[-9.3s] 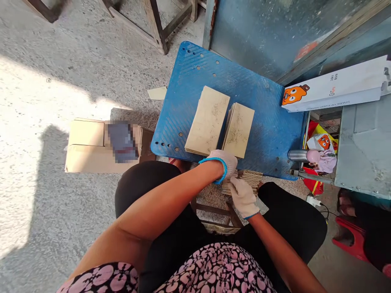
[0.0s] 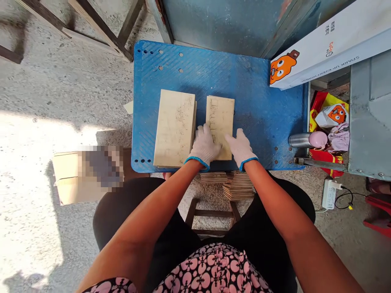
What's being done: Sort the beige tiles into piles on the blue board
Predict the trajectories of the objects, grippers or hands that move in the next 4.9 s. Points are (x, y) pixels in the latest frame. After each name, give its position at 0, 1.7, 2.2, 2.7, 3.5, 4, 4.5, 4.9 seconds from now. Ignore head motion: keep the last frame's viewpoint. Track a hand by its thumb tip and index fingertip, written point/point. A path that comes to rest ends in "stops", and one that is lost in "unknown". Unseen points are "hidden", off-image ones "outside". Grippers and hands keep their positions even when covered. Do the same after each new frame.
beige tile: (220, 128) (227, 133) (227, 133) (227, 133) hidden hidden hidden hidden
beige tile: hidden (213, 192) (212, 202) (219, 195) (222, 145) (223, 130) (219, 129) (219, 129)
left hand: (218, 145)/(209, 127) (208, 203)/(209, 196) (201, 204)/(201, 209) (204, 191)/(192, 195) (204, 145)/(207, 141) (207, 126)/(211, 126) (206, 126)/(211, 128) (211, 132)/(206, 131)

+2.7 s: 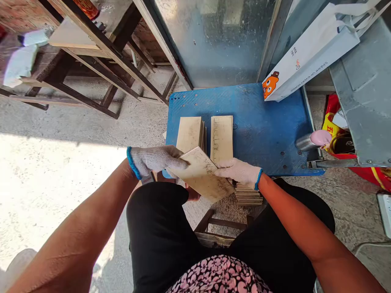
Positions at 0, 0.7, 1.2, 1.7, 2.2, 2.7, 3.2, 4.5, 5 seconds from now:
beige tile: (202, 174) (218, 148) (220, 137) stops
beige tile: hidden hidden hidden hidden hidden hidden hidden (214, 189) (210, 164)
left hand: (191, 169)/(186, 175) (207, 150)/(210, 148) (210, 136)/(212, 136) (211, 137)/(215, 139) (215, 142)/(212, 142) (219, 189)/(217, 173) (216, 200)/(218, 182) (203, 193)/(198, 195) (192, 144)/(191, 143)
right hand: (213, 176)/(213, 177) (224, 141)/(226, 145) (228, 143)/(227, 145) (225, 146)/(231, 139) (225, 145)/(232, 139) (229, 141)/(237, 133) (239, 139)/(241, 139) (223, 176)/(224, 172) (217, 161)/(217, 164)

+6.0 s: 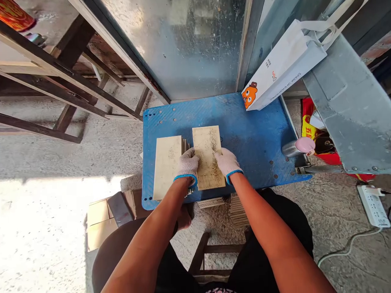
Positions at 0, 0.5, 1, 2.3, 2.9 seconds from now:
left hand: (200, 157)/(202, 149) (201, 155)/(199, 153) (204, 156)/(196, 153) (211, 229)/(212, 205) (212, 227)/(213, 214)
right hand: (216, 154)/(215, 155) (212, 154)/(215, 149) (212, 156)/(220, 144) (229, 152)/(234, 138) (227, 155)/(230, 145)

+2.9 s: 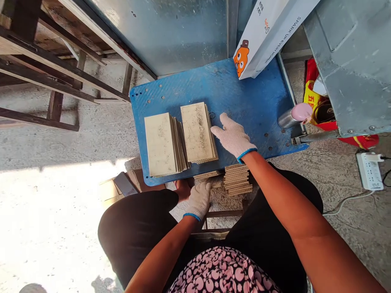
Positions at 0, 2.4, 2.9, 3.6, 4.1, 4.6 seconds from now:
left hand: (208, 197)/(209, 186) (197, 130)/(188, 127) (194, 132)/(184, 125) (200, 137)/(190, 134) (199, 137)/(192, 135) (194, 142)/(184, 129)
right hand: (213, 128)/(218, 118) (200, 127)/(203, 130) (200, 129)/(205, 131) (199, 132)/(204, 128) (200, 132)/(207, 125) unknown

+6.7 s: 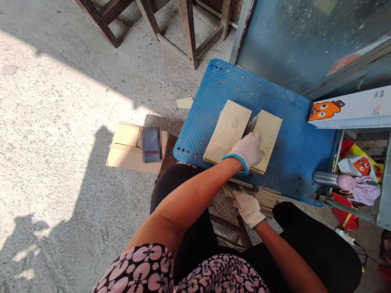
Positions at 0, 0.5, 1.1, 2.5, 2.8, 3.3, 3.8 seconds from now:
beige tile: (236, 192) (249, 178) (270, 154) (262, 142) stops
left hand: (262, 152)/(259, 141) (259, 168)/(256, 163) (267, 139)/(261, 148) (265, 141)/(256, 132) (265, 142)/(256, 134) (258, 156)/(248, 136) (250, 177)/(241, 150)

